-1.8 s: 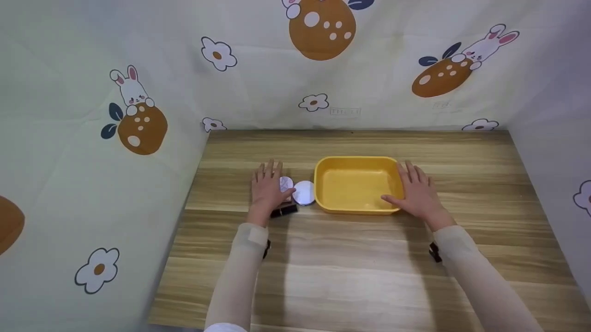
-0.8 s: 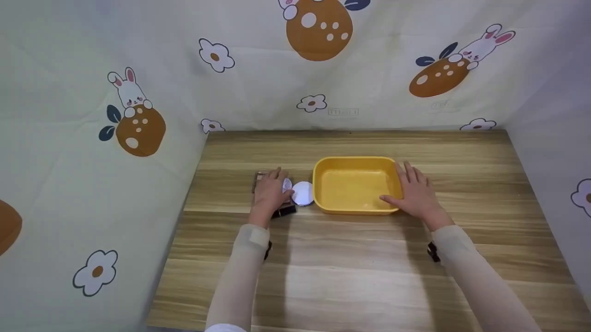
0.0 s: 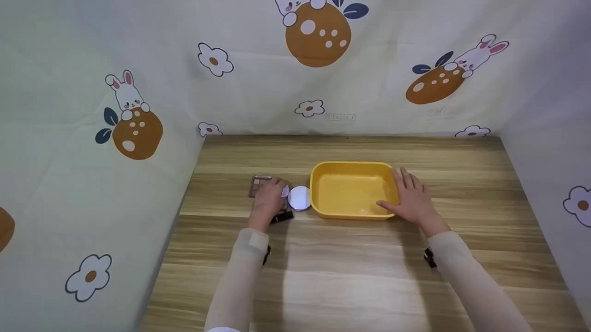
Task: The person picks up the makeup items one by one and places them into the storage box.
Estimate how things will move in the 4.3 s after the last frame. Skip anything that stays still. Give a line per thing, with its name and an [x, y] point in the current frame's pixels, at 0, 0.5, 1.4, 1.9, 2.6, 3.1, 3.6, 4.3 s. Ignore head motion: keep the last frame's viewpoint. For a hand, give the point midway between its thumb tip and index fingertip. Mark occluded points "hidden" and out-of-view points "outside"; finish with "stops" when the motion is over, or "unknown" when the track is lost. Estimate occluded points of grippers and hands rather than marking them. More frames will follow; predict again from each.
small round white-pink cosmetic jar: [281, 190] [281, 190] [285, 181] [295, 169] [318, 161] [334, 164] [345, 169] [361, 174]
left hand: [282, 193] [281, 191] [285, 181] [296, 169] [318, 161] [333, 165] [344, 170] [361, 174]

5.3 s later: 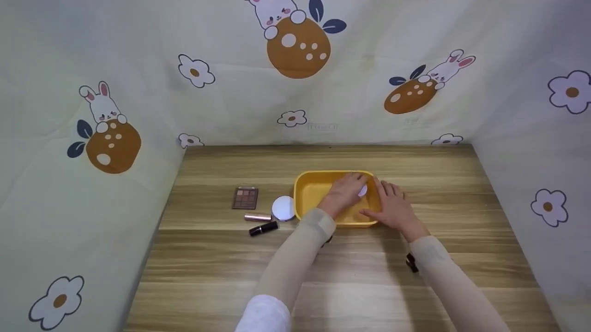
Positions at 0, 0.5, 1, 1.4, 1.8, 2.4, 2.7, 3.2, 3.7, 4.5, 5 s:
left hand: [361, 189] [361, 193] [363, 193] [365, 192] [362, 194] [359, 192] [349, 190] [328, 185] [305, 183] [286, 195] [284, 201]

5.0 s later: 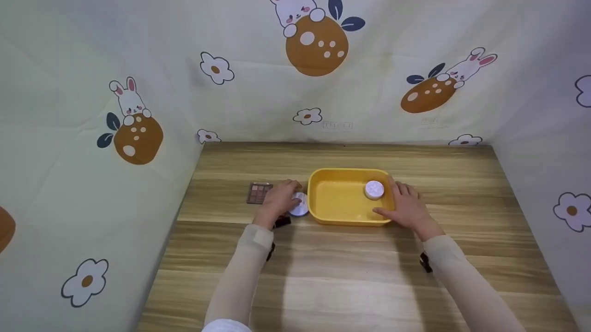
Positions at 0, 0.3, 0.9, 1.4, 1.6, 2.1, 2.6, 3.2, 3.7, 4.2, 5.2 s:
larger round white powder compact: [297, 204] [297, 204] [298, 204] [298, 204] [298, 204] [297, 202] [296, 198] [294, 191] [293, 189] [294, 181] [337, 191]
left hand: [297, 197] [298, 200] [302, 205] [303, 206] [303, 206] [300, 203] [298, 201] [294, 194] [294, 190] [294, 183] [337, 193]

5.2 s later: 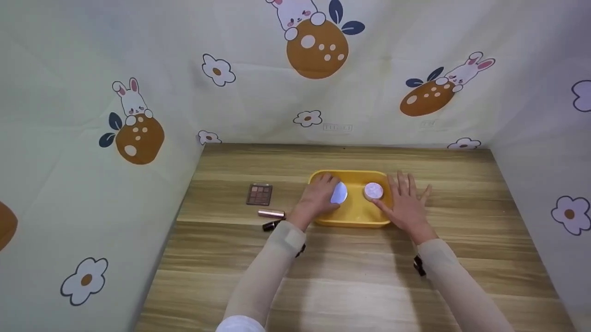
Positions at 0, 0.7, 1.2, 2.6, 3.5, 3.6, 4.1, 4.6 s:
larger round white powder compact: [336, 193] [350, 195] stops
left hand: [336, 195] [349, 196] [351, 199] [350, 196] [349, 193] [344, 191] [323, 186] [299, 188]

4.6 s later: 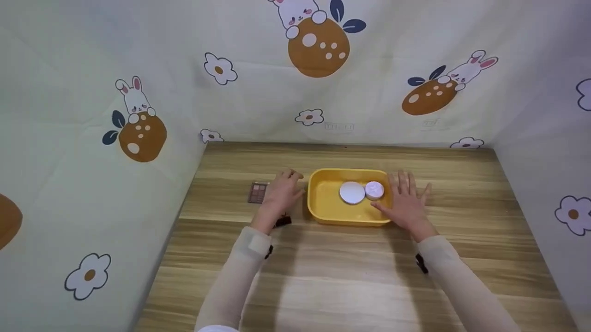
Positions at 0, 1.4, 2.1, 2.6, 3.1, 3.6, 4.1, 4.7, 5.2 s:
left hand: [300, 186] [282, 204] [277, 212] [274, 218] [273, 224] [272, 227] [271, 228] [272, 227] [276, 227]

